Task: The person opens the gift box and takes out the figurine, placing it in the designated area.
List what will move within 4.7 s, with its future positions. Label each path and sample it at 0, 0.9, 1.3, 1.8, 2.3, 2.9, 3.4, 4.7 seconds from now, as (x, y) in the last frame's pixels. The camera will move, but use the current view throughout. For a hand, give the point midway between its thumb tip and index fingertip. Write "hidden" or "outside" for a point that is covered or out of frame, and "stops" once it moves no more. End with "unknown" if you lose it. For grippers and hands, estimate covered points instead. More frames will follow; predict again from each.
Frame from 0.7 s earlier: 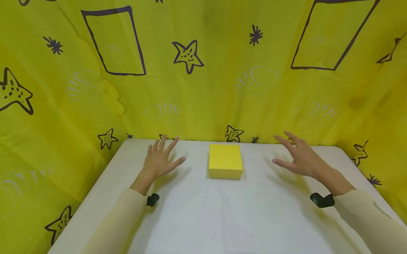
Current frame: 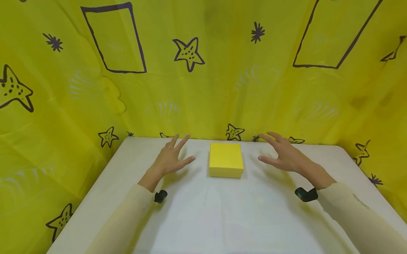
yellow square box lid: (226, 157) (226, 157) (226, 157) (226, 157) (226, 156) (226, 156) (227, 152) (226, 139)
left hand: (195, 146) (209, 151) (214, 154) (214, 154) (214, 154) (215, 154) (215, 150) (214, 138)
right hand: (263, 147) (248, 150) (243, 153) (243, 155) (244, 155) (244, 155) (245, 151) (245, 138)

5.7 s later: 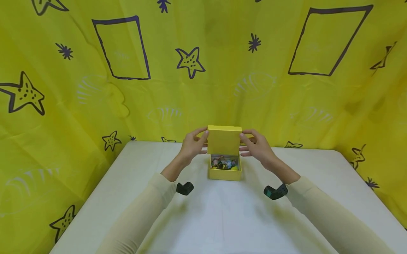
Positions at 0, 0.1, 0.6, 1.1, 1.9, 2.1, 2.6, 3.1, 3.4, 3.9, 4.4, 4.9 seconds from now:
yellow square box lid: (224, 140) (224, 140) (224, 140) (224, 142) (224, 144) (223, 145) (220, 145) (215, 147) (208, 149) (191, 152) (175, 157) (166, 163)
left hand: (211, 130) (211, 130) (211, 135) (210, 143) (210, 149) (209, 148) (206, 148) (200, 151) (193, 152) (177, 155) (161, 161) (153, 165)
right hand: (244, 134) (244, 134) (242, 137) (243, 143) (245, 146) (244, 148) (241, 150) (234, 150) (227, 152) (211, 155) (194, 160) (183, 167)

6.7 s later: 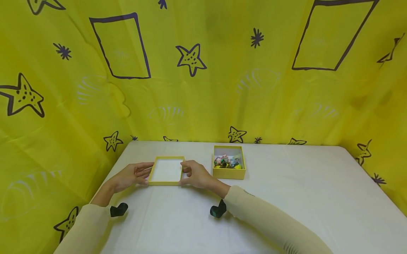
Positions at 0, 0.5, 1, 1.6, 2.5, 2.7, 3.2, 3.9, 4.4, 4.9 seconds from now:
left hand: (154, 174) (154, 173) (152, 166) (153, 160) (162, 155) (167, 155) (179, 152) (198, 152) (207, 154) (216, 157)
right hand: (182, 174) (182, 174) (183, 172) (183, 167) (201, 159) (209, 158) (226, 152) (236, 153) stops

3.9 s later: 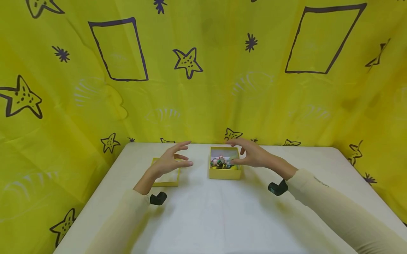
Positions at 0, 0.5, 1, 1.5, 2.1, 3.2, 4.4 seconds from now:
left hand: (194, 153) (204, 155) (213, 158) (216, 160) stops
right hand: (232, 154) (232, 153) (232, 155) (230, 158) (229, 162) (231, 164) (231, 156)

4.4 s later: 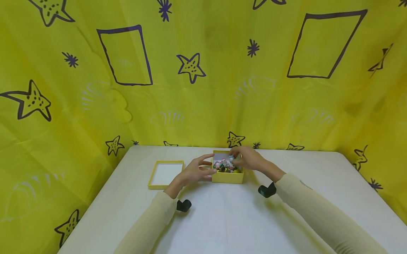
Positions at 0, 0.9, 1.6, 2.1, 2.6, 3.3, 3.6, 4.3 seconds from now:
small light blue figurine: (231, 159) (233, 152) (245, 149) (251, 151) (253, 155) (251, 160) stops
right hand: (234, 160) (236, 153) (247, 150) (253, 152) (255, 156) (254, 162) stops

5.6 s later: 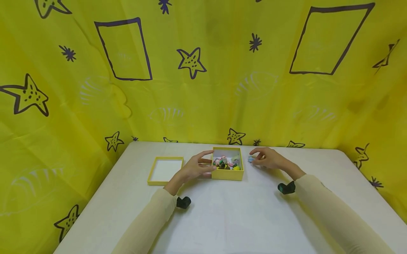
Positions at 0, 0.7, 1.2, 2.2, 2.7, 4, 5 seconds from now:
right hand: (255, 160) (257, 154) (255, 150) (240, 148) (231, 152) (225, 159) (226, 161)

